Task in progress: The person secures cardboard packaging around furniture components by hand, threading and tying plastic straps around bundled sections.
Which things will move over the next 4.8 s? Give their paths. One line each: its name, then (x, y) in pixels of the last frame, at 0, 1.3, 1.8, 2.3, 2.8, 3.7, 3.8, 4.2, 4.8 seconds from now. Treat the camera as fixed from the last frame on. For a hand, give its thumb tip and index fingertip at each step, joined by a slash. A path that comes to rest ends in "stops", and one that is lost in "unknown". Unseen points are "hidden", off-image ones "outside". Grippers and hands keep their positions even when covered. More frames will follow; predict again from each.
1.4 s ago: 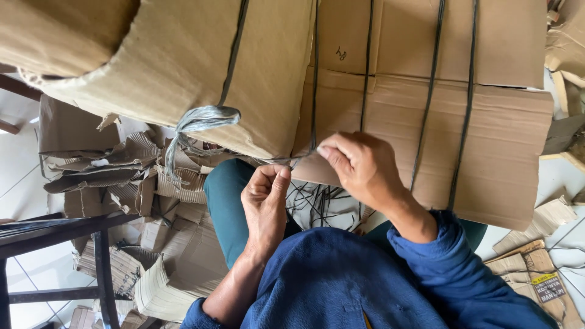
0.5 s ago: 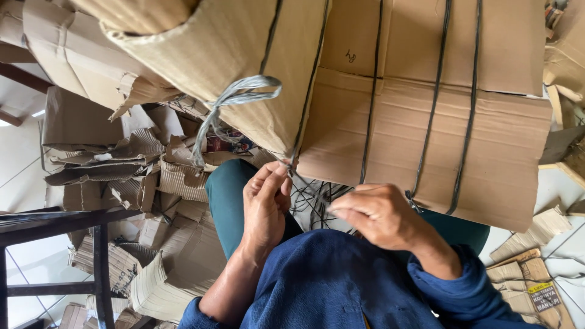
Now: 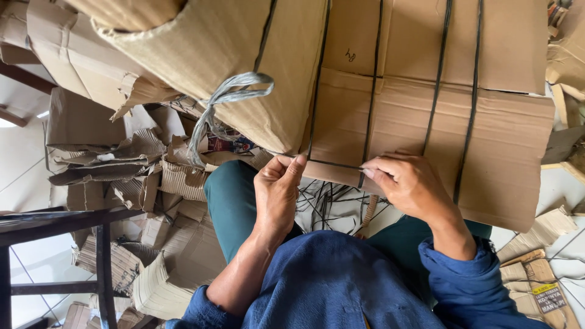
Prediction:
dark plastic strap: (313, 160) (294, 161) (306, 151) (294, 147) (292, 162) (298, 151) (293, 150) (288, 150) (294, 151)
left hand: (303, 156)/(303, 168) (279, 171)/(287, 177) (297, 157)/(306, 163) (277, 167)/(288, 172) (281, 167)/(290, 174) (286, 164)/(293, 170) (276, 163)/(283, 172) (260, 157)/(270, 166) (290, 158)/(289, 159)
right hand: (370, 169)/(363, 168) (317, 174)/(299, 171) (343, 152)/(335, 155) (334, 109)/(327, 118) (332, 164)/(328, 188) (298, 152)/(309, 150) (297, 147)/(307, 141) (304, 130)/(310, 130) (314, 153)/(304, 152)

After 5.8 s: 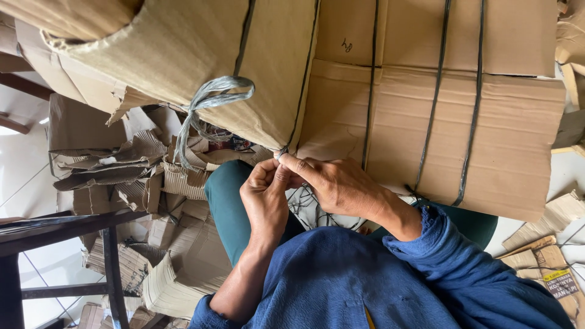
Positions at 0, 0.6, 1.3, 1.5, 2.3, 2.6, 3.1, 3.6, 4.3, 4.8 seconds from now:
left hand: (288, 161)/(289, 161) (281, 163)/(278, 163) (286, 168)/(258, 153) (285, 169)/(248, 152) (287, 169)/(261, 156) (288, 170)/(265, 156) (288, 170)/(265, 155) (273, 166)/(272, 163) (269, 165)/(275, 173) (267, 168)/(275, 178)
right hand: (312, 175)/(277, 147) (305, 168)/(284, 154) (290, 156)/(290, 155) (290, 155)/(289, 155) (294, 160)/(291, 156) (299, 155)/(296, 155) (293, 156)/(294, 155) (315, 128)/(313, 135) (325, 137)/(320, 145) (311, 151)/(313, 132)

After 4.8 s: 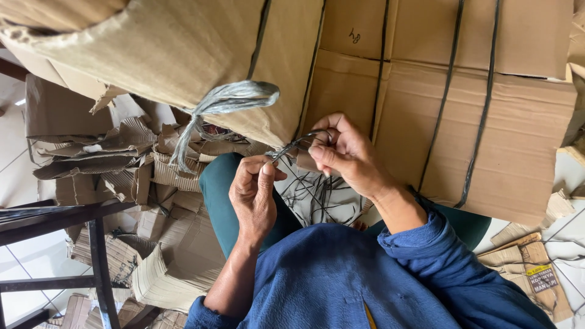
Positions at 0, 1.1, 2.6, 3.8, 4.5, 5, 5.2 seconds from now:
dark plastic strap: hidden hidden hidden (529, 263) (529, 263) (509, 265) (474, 267)
left hand: (269, 165)/(276, 176) (254, 146)/(261, 157) (280, 158)/(279, 179) (303, 199)/(289, 210) (399, 152)/(390, 120) (416, 159)/(395, 133) (405, 159)/(386, 133)
right hand: (315, 148)/(317, 128) (316, 127)/(327, 137) (328, 153)/(327, 161) (348, 132)/(350, 139) (399, 152)/(397, 143) (469, 256)/(468, 254) (450, 256)/(443, 268)

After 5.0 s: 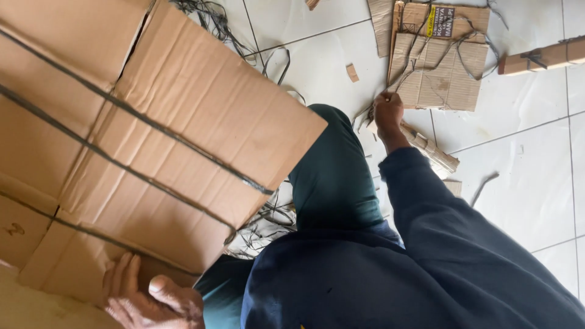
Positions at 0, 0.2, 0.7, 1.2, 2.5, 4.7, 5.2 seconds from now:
dark plastic strap: (407, 66) (402, 79) (407, 61) (249, 177) hidden hidden hidden
left hand: (157, 285)/(136, 259) (162, 277)/(140, 254) (162, 274)/(136, 256) (164, 298)/(126, 272) unknown
right hand: (379, 100)/(378, 98) (381, 98)/(389, 108) (396, 74)/(395, 72) (259, 267)/(276, 268) unknown

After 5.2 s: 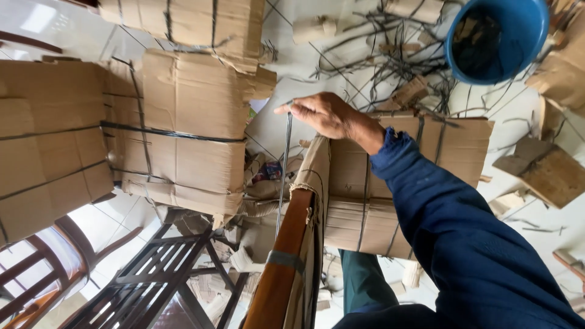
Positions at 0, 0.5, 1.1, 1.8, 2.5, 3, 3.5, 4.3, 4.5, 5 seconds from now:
dark plastic strap: (285, 164) (335, 153) (316, 173) (327, 245) (321, 273) (318, 278) (317, 284) (311, 281) (311, 275) (316, 271)
right hand: (293, 105)/(283, 115) (347, 159)/(350, 158) (336, 240)/(330, 226) (331, 280)/(327, 270) (325, 285)/(325, 283) (338, 328)/(330, 315) (320, 296)/(316, 288) (311, 288)/(305, 282) (312, 278)/(307, 279) (314, 271)/(305, 271)

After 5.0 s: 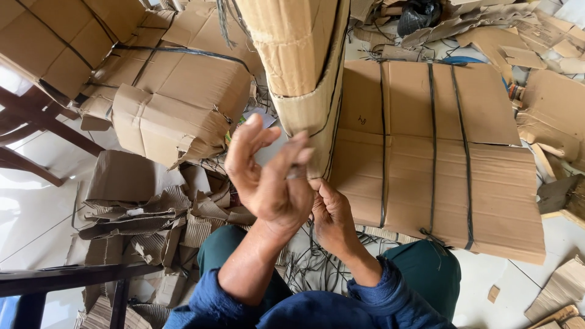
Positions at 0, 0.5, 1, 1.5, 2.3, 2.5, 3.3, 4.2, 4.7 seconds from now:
dark plastic strap: (315, 186) (309, 183) (309, 181) (313, 188) (316, 179) (316, 181) (307, 190) (323, 190) (326, 198)
looped bundle of grey straps: (294, 168) (292, 144) (298, 141) (307, 161) (251, 127) (257, 100) (264, 118) stops
left hand: (309, 146)/(302, 133) (297, 150)/(287, 126) (285, 158)/(281, 155) (304, 162)/(321, 136) (245, 94)/(272, 120) (257, 68)/(271, 98) (278, 184)/(293, 189) (312, 185)/(322, 198) (307, 189)/(317, 203)
right hand: (312, 193)/(296, 184) (309, 188)/(301, 198) (309, 188)/(300, 197) (312, 191)/(306, 198) (315, 192)/(309, 200) (319, 193)/(314, 200) (314, 201)/(305, 204) (352, 198)/(339, 201) (356, 214)/(351, 226)

